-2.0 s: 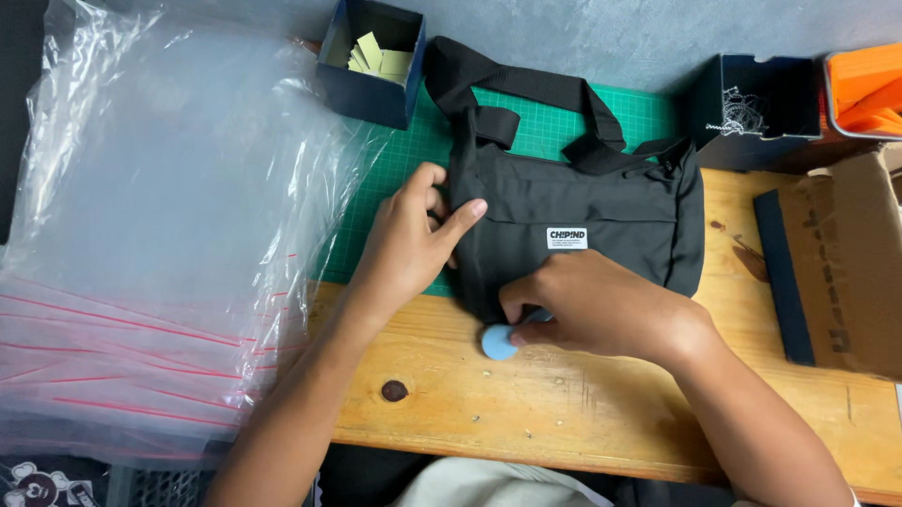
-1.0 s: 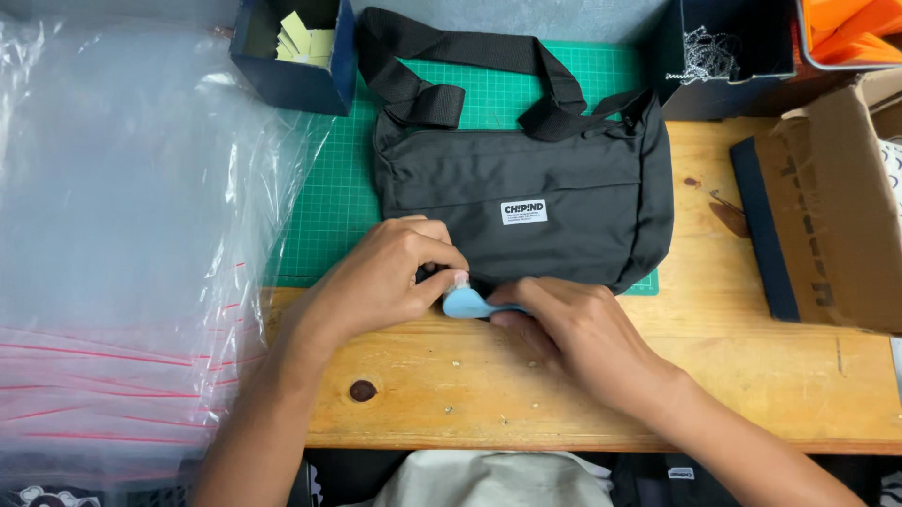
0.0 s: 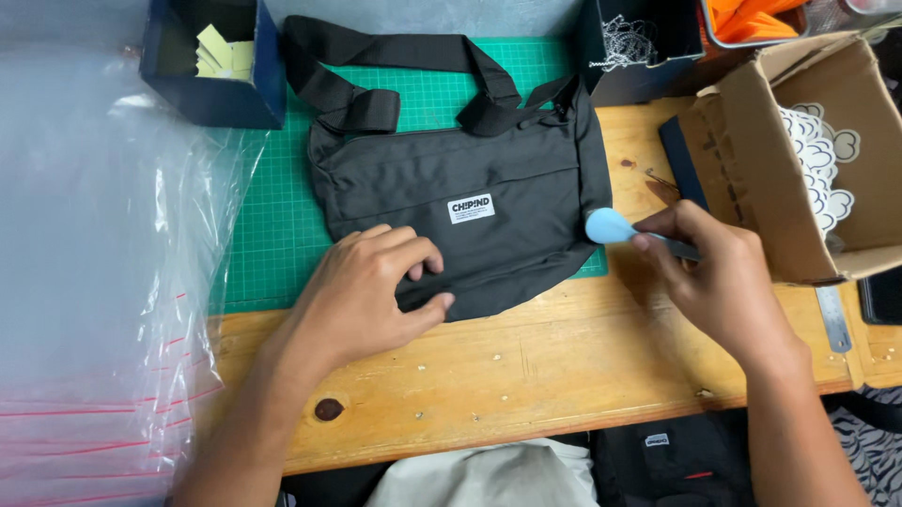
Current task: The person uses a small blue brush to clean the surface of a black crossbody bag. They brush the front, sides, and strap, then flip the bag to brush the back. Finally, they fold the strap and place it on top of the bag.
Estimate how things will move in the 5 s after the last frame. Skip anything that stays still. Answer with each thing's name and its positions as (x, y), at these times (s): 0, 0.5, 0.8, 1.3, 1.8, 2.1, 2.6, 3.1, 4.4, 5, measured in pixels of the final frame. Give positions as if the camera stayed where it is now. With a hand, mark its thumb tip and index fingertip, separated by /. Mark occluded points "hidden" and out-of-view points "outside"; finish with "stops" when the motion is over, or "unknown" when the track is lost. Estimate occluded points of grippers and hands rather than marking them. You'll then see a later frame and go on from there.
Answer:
black crossbody bag: (465, 207) (442, 219) (432, 223) (428, 226) (430, 224) (427, 217) (413, 217) (418, 220) (414, 224) (433, 234)
small blue brush: (617, 228) (616, 218) (582, 256) (559, 321) (560, 263) (631, 139) (568, 151) (609, 164) (554, 226) (620, 163)
left hand: (447, 301)/(432, 278) (479, 314)/(452, 267) (516, 314)/(490, 313) (510, 330)/(487, 313) (541, 339)/(512, 300) (475, 264)/(465, 282) (438, 258)/(439, 278) (438, 278)/(425, 291) (449, 274)/(440, 292) (540, 313)/(517, 300)
right hand: (641, 242)/(649, 244) (635, 230)/(638, 228) (603, 262)/(602, 266) (578, 316)/(575, 324) (579, 264)/(573, 263) (649, 157)/(650, 147) (585, 167)/(582, 149) (622, 180)/(628, 176) (571, 233)/(566, 218) (636, 179)/(638, 171)

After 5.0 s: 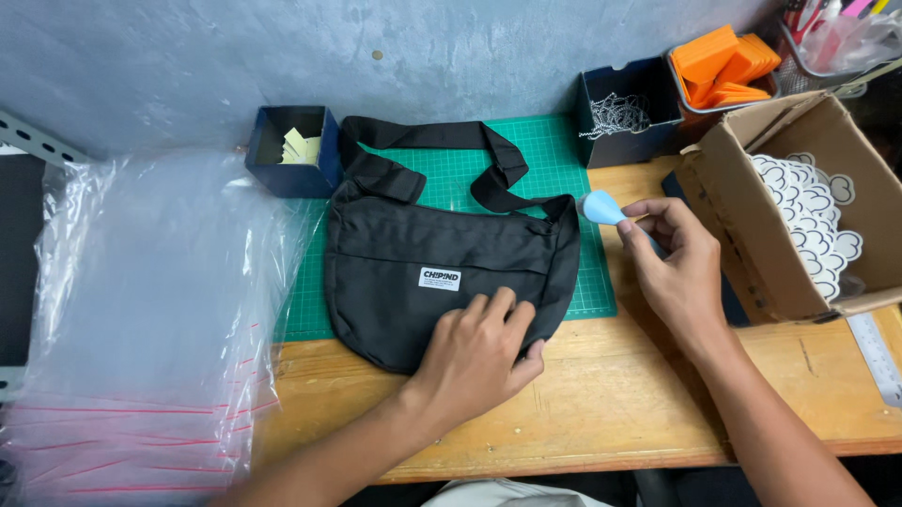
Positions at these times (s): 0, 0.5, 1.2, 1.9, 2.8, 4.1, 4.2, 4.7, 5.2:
black crossbody bag: (444, 273) (394, 178) (426, 282) (453, 288) (456, 299) (447, 293) (444, 299) (456, 292) (453, 294)
small blue brush: (609, 211) (640, 194) (556, 256) (489, 312) (386, 330) (455, 239) (403, 260) (521, 226) (536, 348)
left hand: (539, 343)/(516, 330) (281, 231)/(299, 251) (354, 324)/(321, 345) (365, 325)/(363, 307) (349, 324)/(346, 313) (354, 331)/(364, 278) (357, 331)/(371, 277) stops
right hand: (624, 224)/(625, 217) (656, 208)/(656, 202) (543, 285)/(556, 227) (519, 330)/(499, 320) (397, 315)/(395, 317) (481, 246)/(480, 241) (421, 267)/(423, 268) (545, 232)/(542, 230) (559, 340)/(556, 350)

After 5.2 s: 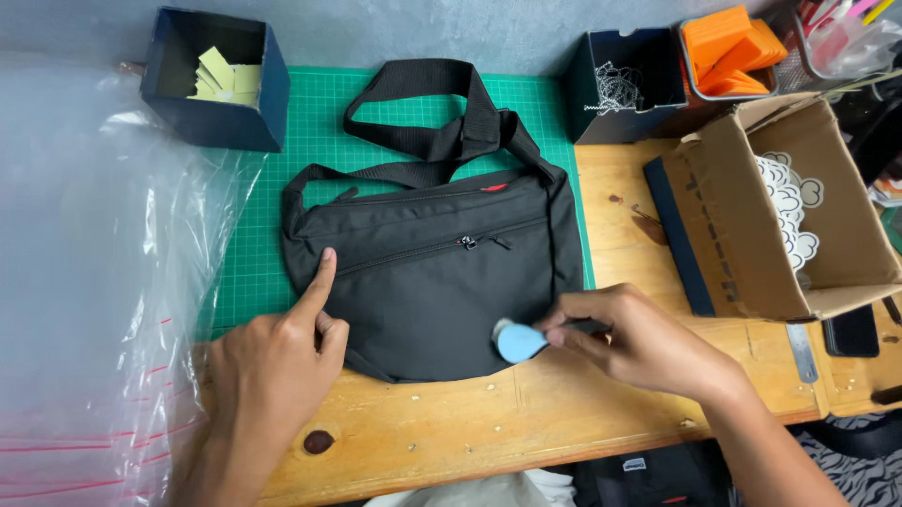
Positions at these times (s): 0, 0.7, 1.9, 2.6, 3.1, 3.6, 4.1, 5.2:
small blue brush: (527, 342) (364, 363) (572, 241) (542, 251) (586, 256) (574, 251) (544, 338) (556, 217)
right hand: (553, 334)/(549, 345) (408, 355)/(411, 360) (602, 238)/(598, 242) (558, 254)/(559, 250) (601, 256)/(615, 263) (618, 233)/(597, 246) (556, 325)/(557, 329) (573, 221)/(579, 220)

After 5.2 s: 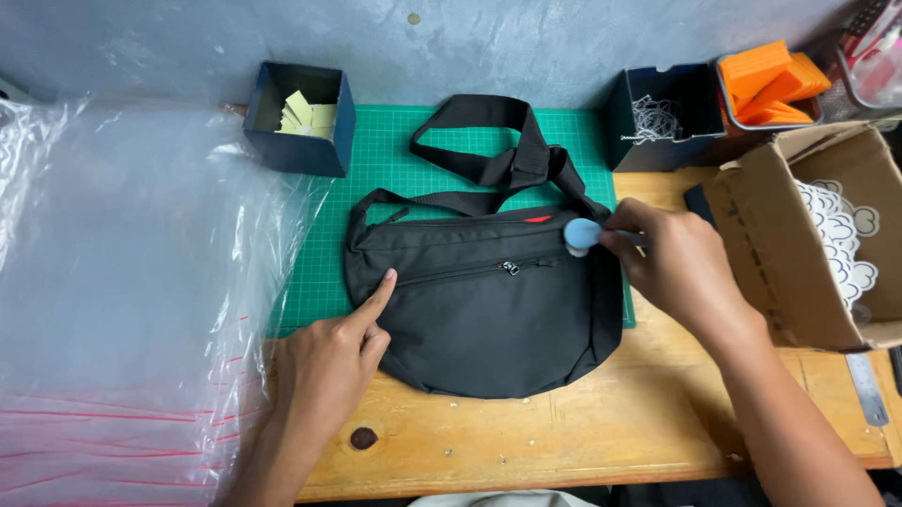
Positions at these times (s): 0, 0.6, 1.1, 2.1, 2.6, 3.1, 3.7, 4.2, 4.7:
black crossbody bag: (483, 300) (469, 301) (473, 299) (476, 282) (482, 273) (496, 177) (481, 314) (483, 312) (478, 330)
small blue brush: (589, 234) (510, 241) (569, 356) (641, 222) (654, 240) stops
left hand: (372, 328)/(392, 279) (363, 327)/(386, 277) (368, 328)/(388, 278) (375, 307)/(354, 256) (362, 299)/(352, 251) (305, 292)/(262, 226) (373, 312)/(345, 249) (404, 225)/(394, 221) (404, 244)/(381, 231)
right hand: (608, 240)/(614, 240) (518, 247)/(522, 242) (580, 350)/(587, 354) (650, 233)/(660, 219) (404, 397)/(418, 258) (556, 235)/(607, 110) (598, 246)/(620, 259) (457, 227)/(452, 178) (515, 203)/(531, 191)

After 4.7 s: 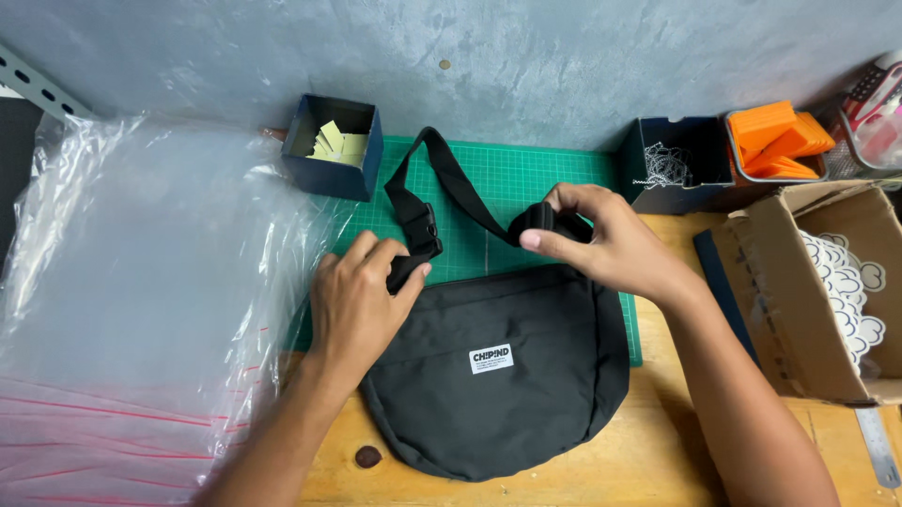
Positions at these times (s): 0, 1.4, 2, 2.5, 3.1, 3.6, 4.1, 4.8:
black crossbody bag: (490, 361) (489, 368) (481, 368) (482, 367) (486, 369) (484, 378) (489, 377) (503, 369)
left hand: (424, 273)/(403, 259) (353, 225)/(330, 191) (437, 264)/(441, 244) (426, 241)/(432, 242) (296, 187)/(303, 200) (322, 216)/(307, 176) (338, 246)/(324, 229) (218, 178)/(244, 187)
right hand: (532, 242)/(548, 231) (634, 129)/(605, 152) (498, 279)/(479, 229) (481, 277)/(481, 231) (543, 236)/(540, 201) (570, 249)/(563, 235) (576, 250)/(578, 233) (632, 220)/(610, 228)

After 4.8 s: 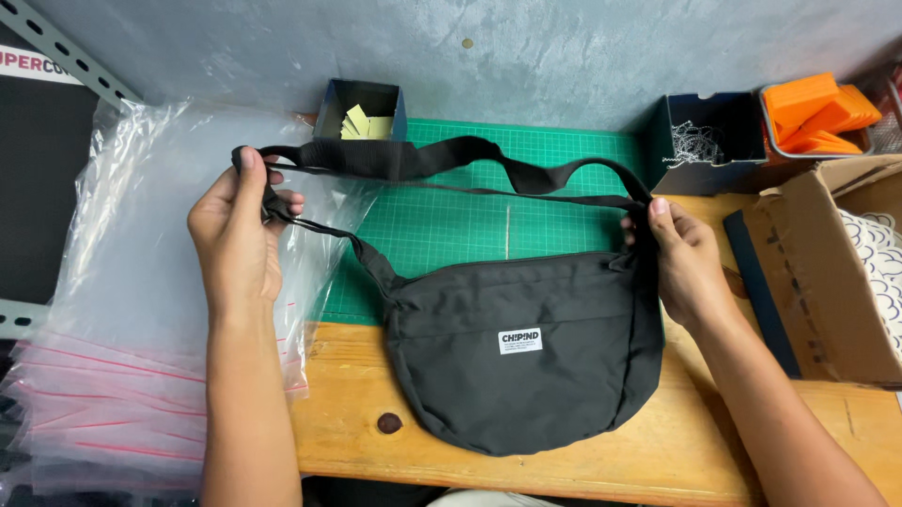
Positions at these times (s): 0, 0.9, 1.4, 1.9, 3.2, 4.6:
black crossbody bag: (520, 344) (519, 305) (516, 308) (489, 331) (493, 340) (495, 336)
left hand: (251, 151)/(274, 162) (163, 157)/(179, 169) (150, 165)/(177, 208) (183, 178)/(166, 161) (376, 178)/(352, 159) (452, 222)/(444, 179)
right hand: (657, 199)/(634, 208) (715, 174)/(681, 175) (708, 173)/(671, 177) (652, 204)/(624, 207) (427, 192)/(436, 195) (552, 180)/(524, 158)

